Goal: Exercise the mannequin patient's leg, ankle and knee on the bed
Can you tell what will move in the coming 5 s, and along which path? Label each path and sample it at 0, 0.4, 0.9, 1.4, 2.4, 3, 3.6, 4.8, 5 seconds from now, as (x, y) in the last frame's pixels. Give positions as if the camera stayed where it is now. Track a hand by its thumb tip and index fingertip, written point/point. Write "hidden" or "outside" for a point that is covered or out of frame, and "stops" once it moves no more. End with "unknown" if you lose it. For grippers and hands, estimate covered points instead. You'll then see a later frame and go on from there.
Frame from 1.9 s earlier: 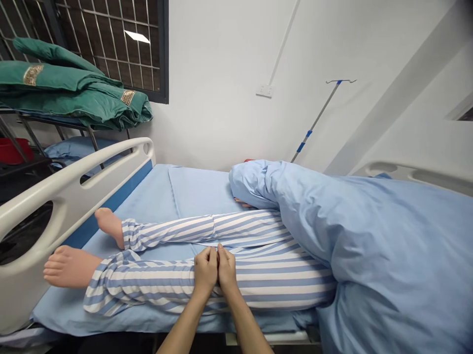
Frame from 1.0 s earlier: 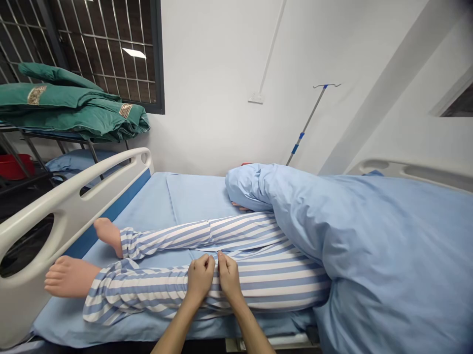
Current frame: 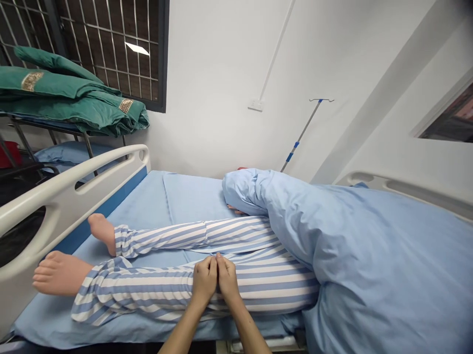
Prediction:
left hand: (214, 257)/(215, 271) (214, 260)/(216, 273) (219, 258)/(220, 269) (224, 252)/(224, 266) (226, 260)/(224, 271) (228, 252)/(227, 265) (228, 259)/(227, 271) (240, 256)/(240, 269) (240, 258)/(240, 271)
right hand: (49, 267)/(63, 279) (214, 255)/(214, 248) (229, 254)/(228, 269) (232, 253)/(230, 271) (236, 254)/(236, 269) (238, 253)/(238, 267) (242, 248)/(246, 264) (245, 254)/(243, 267) (248, 250)/(250, 266)

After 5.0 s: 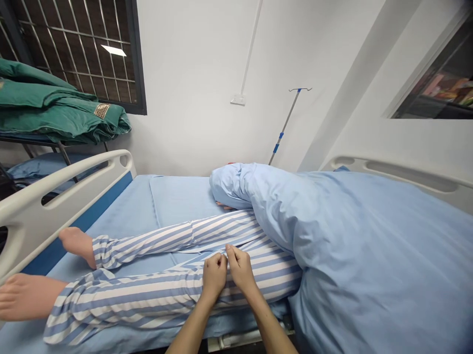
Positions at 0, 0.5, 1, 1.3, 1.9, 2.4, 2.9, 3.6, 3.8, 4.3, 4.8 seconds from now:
left hand: (223, 255)/(223, 268) (226, 256)/(224, 269) (236, 245)/(234, 259) (235, 250)/(236, 262) (236, 257)/(236, 267) (248, 245)/(246, 257) (242, 249)/(246, 259) (244, 253)/(246, 264) (246, 253)/(247, 263) (253, 246)/(255, 257) (250, 251)/(254, 261)
right hand: (227, 247)/(231, 263) (233, 251)/(234, 266) (243, 247)/(241, 262) (241, 247)/(236, 261) (243, 244)/(245, 259) (252, 243)/(250, 256) (247, 243)/(248, 257) (249, 242)/(254, 256) (252, 242)/(255, 256) (258, 241)/(260, 255) (255, 241)/(259, 256)

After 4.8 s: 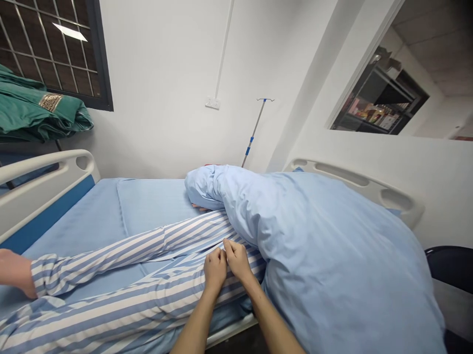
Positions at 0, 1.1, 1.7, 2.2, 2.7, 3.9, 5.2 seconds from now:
left hand: (221, 251)/(225, 260) (108, 267)/(100, 289) (136, 273)/(129, 291) (87, 299)/(88, 304) (87, 309)/(94, 304) (29, 299)/(31, 313) (54, 299)/(58, 311)
right hand: (225, 241)/(229, 255) (221, 245)/(227, 258) (217, 248)/(222, 261) (201, 261)/(207, 267) (148, 281)/(155, 289) (35, 297)/(33, 318) (48, 296)/(46, 317)

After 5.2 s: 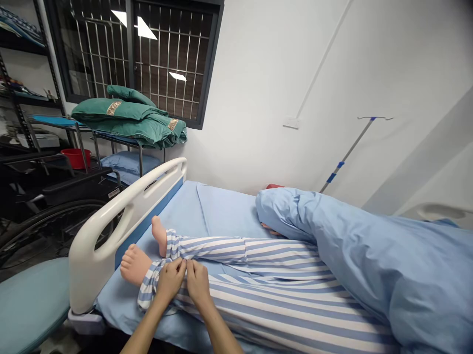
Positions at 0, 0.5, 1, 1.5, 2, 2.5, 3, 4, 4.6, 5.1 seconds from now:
left hand: (184, 261)/(184, 271) (192, 252)/(192, 264) (191, 258)/(190, 269) (193, 262)/(192, 272) (205, 257)/(202, 269) (204, 262)/(200, 274) (203, 264)/(199, 276) (216, 261)/(213, 273) (214, 267)/(214, 277) (219, 266)/(218, 277)
right hand: (188, 258)/(185, 272) (197, 255)/(189, 268) (194, 257)/(188, 271) (201, 262)/(199, 279) (210, 260)/(205, 277) (209, 261)/(206, 277) (211, 260)/(210, 277) (219, 259)/(217, 273) (223, 261)/(224, 277) (230, 262)/(229, 278)

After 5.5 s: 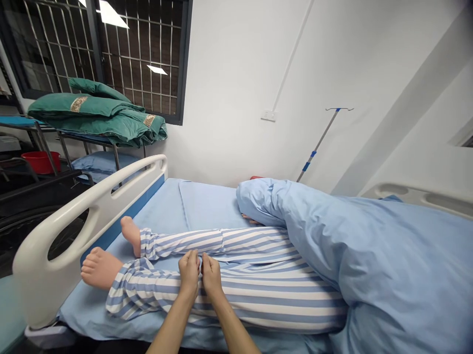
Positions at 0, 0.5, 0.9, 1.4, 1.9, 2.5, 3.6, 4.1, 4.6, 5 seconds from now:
left hand: (198, 251)/(196, 263) (201, 258)/(201, 269) (204, 261)/(203, 273) (209, 252)/(207, 265) (211, 259)/(212, 272) (211, 265)/(212, 273) (221, 262)/(222, 275) (222, 265)/(221, 278) (230, 253)/(228, 267) (229, 262)/(229, 275)
right hand: (195, 253)/(193, 270) (181, 253)/(182, 270) (208, 256)/(208, 271) (213, 256)/(209, 269) (116, 260)/(124, 276) (219, 259)/(216, 274) (225, 258)/(223, 273) (227, 261)/(224, 276) (192, 250)/(194, 244) (81, 266)/(91, 280)

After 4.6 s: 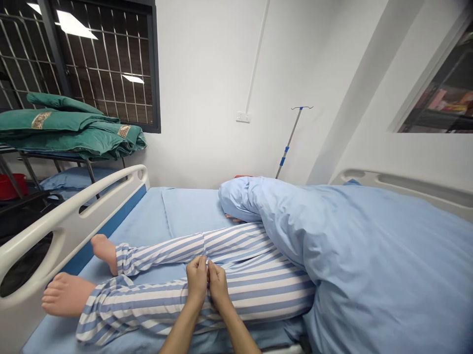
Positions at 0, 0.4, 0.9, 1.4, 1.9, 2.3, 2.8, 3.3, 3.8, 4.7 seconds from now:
left hand: (204, 256)/(203, 270) (205, 265)/(206, 278) (207, 269)/(208, 280) (210, 270)/(210, 281) (212, 258)/(212, 271) (213, 265)/(213, 277) (213, 269)/(214, 280) (221, 262)/(220, 274) (221, 263)/(223, 275) (223, 271)/(224, 278)
right hand: (165, 260)/(168, 253) (41, 298)/(52, 310) (211, 263)/(211, 277) (217, 262)/(219, 277) (142, 276)/(143, 294) (46, 299)/(59, 309) (221, 262)/(221, 281) (110, 282)/(124, 297) (47, 305)/(58, 317) (233, 262)/(227, 275)

